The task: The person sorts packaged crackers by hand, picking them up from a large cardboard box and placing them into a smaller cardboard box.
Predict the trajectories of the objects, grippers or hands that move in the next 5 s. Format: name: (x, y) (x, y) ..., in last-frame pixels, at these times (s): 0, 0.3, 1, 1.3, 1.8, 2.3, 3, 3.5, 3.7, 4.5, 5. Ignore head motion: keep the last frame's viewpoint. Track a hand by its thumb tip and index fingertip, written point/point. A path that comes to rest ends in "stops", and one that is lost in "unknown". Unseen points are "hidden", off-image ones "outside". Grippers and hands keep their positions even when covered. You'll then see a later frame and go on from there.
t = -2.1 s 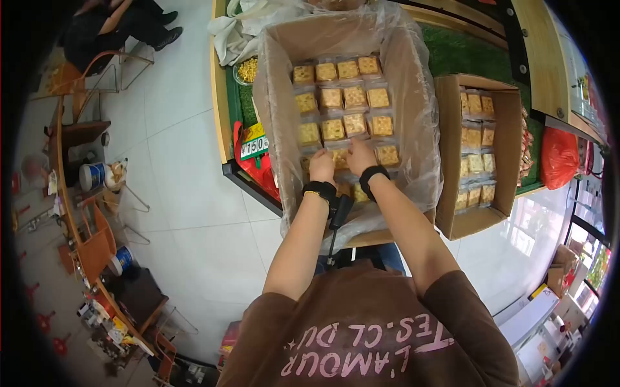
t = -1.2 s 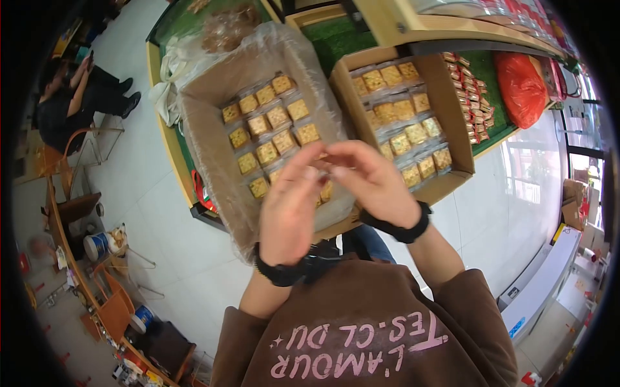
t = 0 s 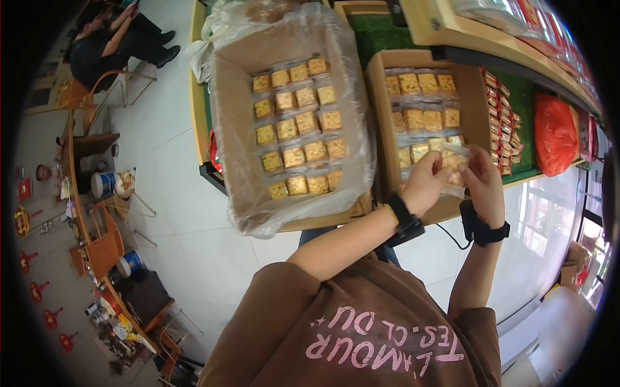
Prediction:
wrapped square cracker: (453, 166) (332, 147) (271, 158) stops
wrapped square cracker: hidden hidden hidden hidden hidden (417, 195) (397, 188) (378, 182) (287, 184) (270, 189) (264, 185)
left hand: (447, 172)/(448, 166) (314, 155)/(316, 147) (259, 169)/(254, 168) (261, 170)/(253, 168) (255, 176)/(261, 161) (410, 195)/(407, 181) (420, 190)/(421, 183) (319, 179)/(327, 165) (276, 185)/(278, 173) (249, 190)/(253, 189) (247, 192)/(253, 187)
right hand: (462, 167)/(463, 150) (330, 154)/(333, 129) (277, 159)/(277, 144) (276, 159)/(275, 145) (255, 154)/(255, 149) (428, 180)/(423, 167) (409, 188)/(407, 179) (403, 175)/(397, 148) (296, 175)/(292, 157) (281, 181)/(282, 175) (271, 184)/(272, 178)

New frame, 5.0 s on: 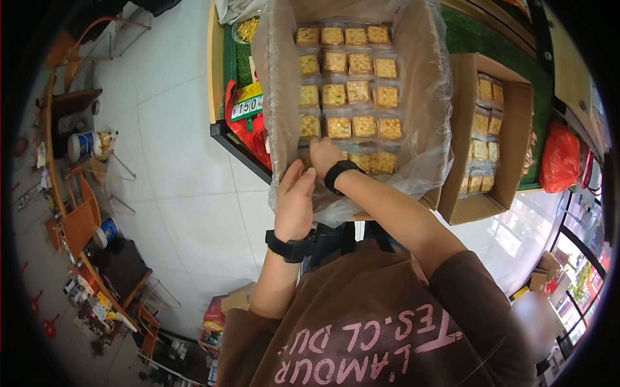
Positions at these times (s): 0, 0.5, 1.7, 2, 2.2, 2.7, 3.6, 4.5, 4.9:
wrapped square cracker: hidden hidden (464, 172) (348, 142) (335, 157) (334, 162) stops
wrapped square cracker: hidden hidden hidden hidden hidden hidden (503, 196) (493, 189) (445, 160)
left hand: (310, 170)/(306, 162) (480, 201)/(474, 180) (471, 167)/(474, 153) (344, 133)/(345, 125) (328, 144)/(328, 140) (336, 146)/(335, 145) (497, 186)/(493, 184) (484, 182)/(479, 176) (430, 151)/(430, 138)
right hand: (313, 158)/(314, 151) (483, 168)/(479, 159) (495, 169)/(494, 156) (360, 128)/(355, 121) (346, 142)/(339, 135) (345, 148)/(344, 142) (511, 178)/(507, 170) (499, 188)/(503, 174) (464, 153)/(462, 135)

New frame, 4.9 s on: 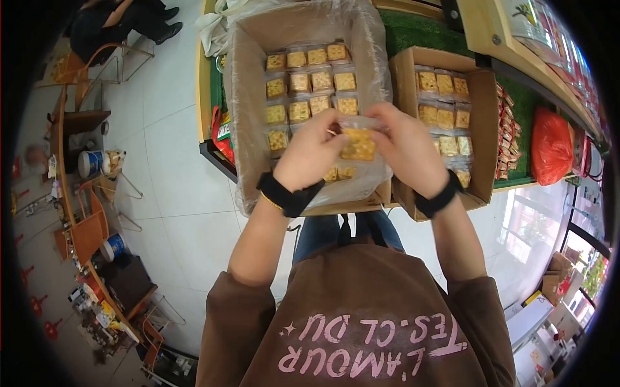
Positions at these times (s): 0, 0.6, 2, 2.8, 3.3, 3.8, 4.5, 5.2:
wrapped square cracker: (356, 143) (326, 167) (326, 172) stops
wrapped square cracker: hidden (454, 173) (467, 180) (456, 169) (332, 153) (346, 166) (339, 165) (349, 168)
left hand: (345, 139)/(347, 129) (313, 154)/(316, 149) (464, 180)/(465, 179) (450, 157)/(448, 148) (322, 146)/(322, 141) (342, 156)/(338, 152) (331, 155)/(335, 147) (468, 180)/(455, 162)
right hand: (379, 135)/(373, 118) (334, 151)/(334, 150) (469, 175)/(474, 165) (464, 167)/(464, 152) (332, 139)/(332, 137) (345, 150)/(347, 151) (339, 159)/(344, 157) (466, 162)/(463, 151)

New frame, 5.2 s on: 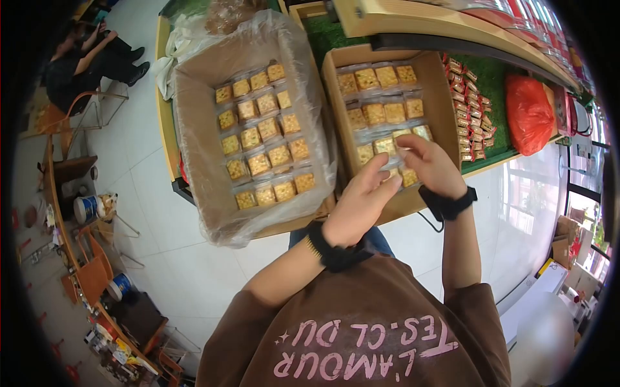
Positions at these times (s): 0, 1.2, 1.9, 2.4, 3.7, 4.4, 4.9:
wrapped square cracker: hidden (418, 154) (216, 106) (222, 121) (222, 93) stops
left hand: (396, 179)/(387, 160) (407, 158)/(407, 153) (181, 121)/(179, 113) (188, 126)/(180, 117) (209, 104)/(211, 104) (392, 121)/(387, 117) (395, 119)/(391, 118)
right hand: (403, 156)/(402, 144) (428, 163)/(433, 135) (197, 112)/(192, 101) (206, 108)/(192, 103) (217, 97)/(223, 95) (405, 117)/(406, 110) (400, 121)/(404, 114)

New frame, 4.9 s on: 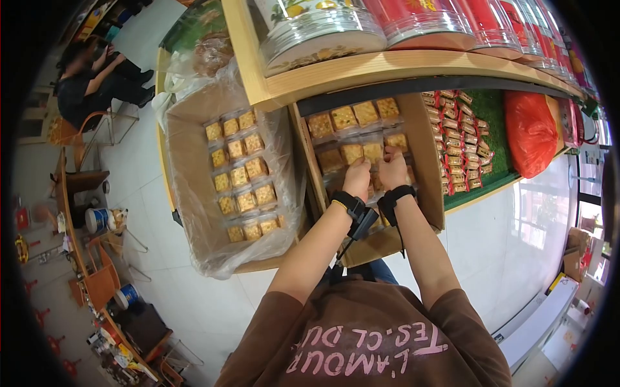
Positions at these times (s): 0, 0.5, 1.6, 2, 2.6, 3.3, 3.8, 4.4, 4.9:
wrapped square cracker: (373, 153) (297, 169) (230, 125) stops
wrapped square cracker: hidden hidden hidden hidden (387, 144) (395, 145) (327, 168) (236, 132) (245, 119)
left hand: (369, 160)/(369, 157) (283, 185)/(293, 177) (225, 138)/(225, 137) (204, 136)/(207, 132) (348, 182)/(350, 166) (393, 146)/(389, 141) (322, 173)/(331, 165) (226, 141)/(230, 136) (237, 132)/(239, 130)
right hand: (379, 160)/(385, 151) (303, 184)/(306, 162) (243, 128)/(245, 122) (222, 123)/(225, 119) (363, 169)/(366, 156) (393, 155)/(402, 138) (346, 194)/(341, 170) (242, 136)/(246, 130) (256, 122)/(261, 117)

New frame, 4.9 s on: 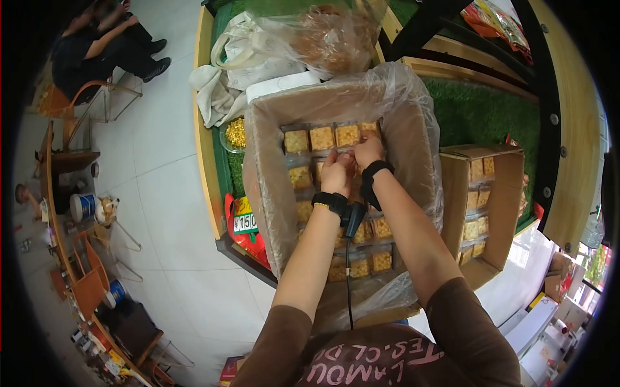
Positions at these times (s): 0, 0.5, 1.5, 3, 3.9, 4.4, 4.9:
wrapped square cracker: hidden hidden (465, 208) (366, 151) (369, 132) stops
left hand: (346, 155)/(337, 148) (344, 163)/(340, 157) (474, 218)/(470, 210) (357, 172)/(355, 159) (375, 159)/(373, 148) (417, 233)/(417, 202) (499, 253)/(487, 232)
right hand: (355, 142)/(359, 135) (356, 145)/(358, 134) (465, 214)/(467, 201) (372, 161)/(372, 156) (377, 141)/(383, 134) (423, 226)/(417, 198) (487, 244)/(482, 229)

